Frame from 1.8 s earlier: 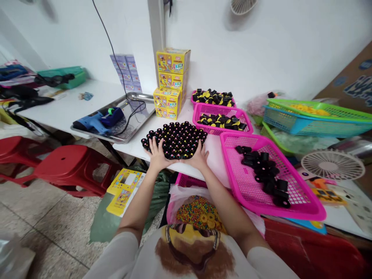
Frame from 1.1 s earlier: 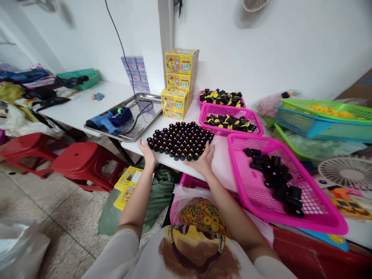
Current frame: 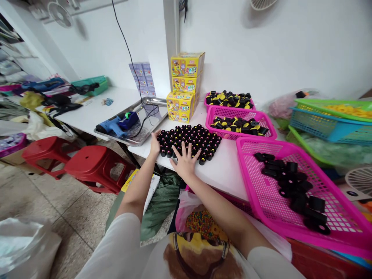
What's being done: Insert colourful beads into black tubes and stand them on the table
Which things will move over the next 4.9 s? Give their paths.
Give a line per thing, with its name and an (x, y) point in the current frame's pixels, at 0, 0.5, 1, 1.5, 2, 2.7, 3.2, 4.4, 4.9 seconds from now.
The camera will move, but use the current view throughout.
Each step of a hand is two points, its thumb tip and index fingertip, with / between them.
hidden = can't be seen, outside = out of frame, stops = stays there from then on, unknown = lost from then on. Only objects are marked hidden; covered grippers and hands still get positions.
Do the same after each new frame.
pink basket of loose black tubes: (294, 190) (294, 190) (294, 190) (294, 190) (294, 190) (287, 181) (284, 163) (286, 176) (286, 176)
left hand: (150, 131)/(161, 130) (169, 127)/(167, 125) (169, 130)/(168, 129) (170, 121)/(167, 119) (180, 194)/(183, 188) (253, 209)/(230, 179) (240, 203)/(223, 174) (265, 181)/(265, 170) (277, 190)/(276, 180)
right hand: (171, 158)/(172, 146) (167, 171)/(158, 165) (153, 168)/(152, 157) (150, 168)/(148, 164) outside/(338, 263) outside (355, 258)/outside outside (226, 238)/(223, 243)

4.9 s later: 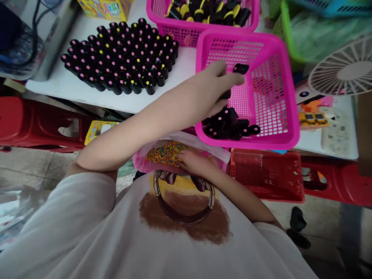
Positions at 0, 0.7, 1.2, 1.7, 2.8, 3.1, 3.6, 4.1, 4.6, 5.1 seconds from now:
black tube: (225, 94) (140, 153) (135, 152) (133, 157) (149, 152) (142, 101) (148, 93) (142, 94) stops
black tube: hidden hidden hidden hidden hidden hidden hidden hidden (149, 153) (156, 157)
left hand: (219, 104)/(223, 91) (147, 156)/(138, 146) (137, 157)/(135, 145) (134, 160)/(133, 151) (150, 156)/(151, 148) (144, 107)/(140, 96) (157, 94)/(148, 90) (216, 107)/(215, 114) (152, 157)/(155, 149) (162, 160)/(162, 152)
right hand: (179, 161)/(176, 165) (203, 158)/(200, 154) (170, 152)/(166, 153) (158, 158)/(148, 161) (167, 157)/(158, 160) (167, 154)/(164, 157) (153, 157)/(152, 161) (155, 162)/(145, 160) (171, 155)/(161, 153) (164, 156)/(154, 158)

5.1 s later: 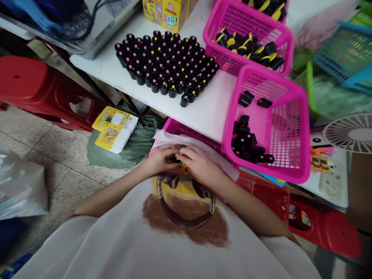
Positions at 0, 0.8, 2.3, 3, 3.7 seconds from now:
black tube: (173, 158) (169, 126) (189, 98) stops
black tube: hidden hidden (251, 149) (166, 158) (173, 159)
left hand: (178, 163)/(180, 155) (173, 132)/(172, 121) (245, 150)/(253, 159) (176, 165)/(168, 160) (179, 168)/(179, 156)
right hand: (182, 160)/(173, 159) (193, 159)/(179, 155) (168, 159)/(163, 159) (183, 160)/(177, 156) (179, 163)/(173, 167)

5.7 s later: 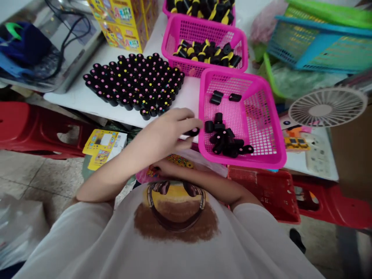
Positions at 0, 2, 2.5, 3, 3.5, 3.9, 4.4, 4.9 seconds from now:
black tube: hidden hidden hidden (162, 135) (136, 169) (133, 166) (142, 172) (158, 171)
left hand: (192, 138)/(202, 129) (133, 121)/(119, 99) (218, 142)/(225, 135) (165, 142)/(167, 132) (139, 172)/(140, 163) (138, 174)/(136, 160) (144, 176)/(144, 168) (159, 176)/(160, 167)

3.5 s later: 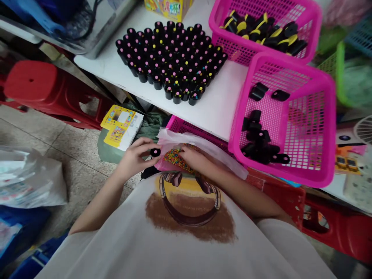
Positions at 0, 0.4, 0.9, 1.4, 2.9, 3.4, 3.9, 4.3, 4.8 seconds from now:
black tube: (155, 153) (153, 149) (160, 157) (174, 159) (191, 104) stops
black tube: hidden hidden hidden hidden (247, 123) (211, 136) (177, 148) (175, 155) (178, 155)
left hand: (160, 157)/(161, 148) (159, 158)/(157, 144) (163, 161)/(164, 153) (175, 164)/(177, 156) (195, 108)/(193, 98) (247, 122)/(252, 117) (179, 152)/(184, 145) (175, 160)/(183, 142) (177, 160)/(183, 144)
right hand: (181, 157)/(176, 158) (170, 159)/(161, 158) (173, 161)/(168, 158) (180, 160)/(174, 161) unknown

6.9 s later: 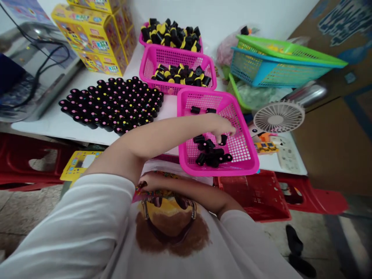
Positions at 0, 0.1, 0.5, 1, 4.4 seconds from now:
black tube: (223, 139) (223, 141) (209, 125) (146, 191) hidden
left hand: (216, 134)/(224, 136) (218, 139)/(223, 141) (201, 135)/(211, 125) (151, 199)/(151, 187) (196, 121)/(204, 118)

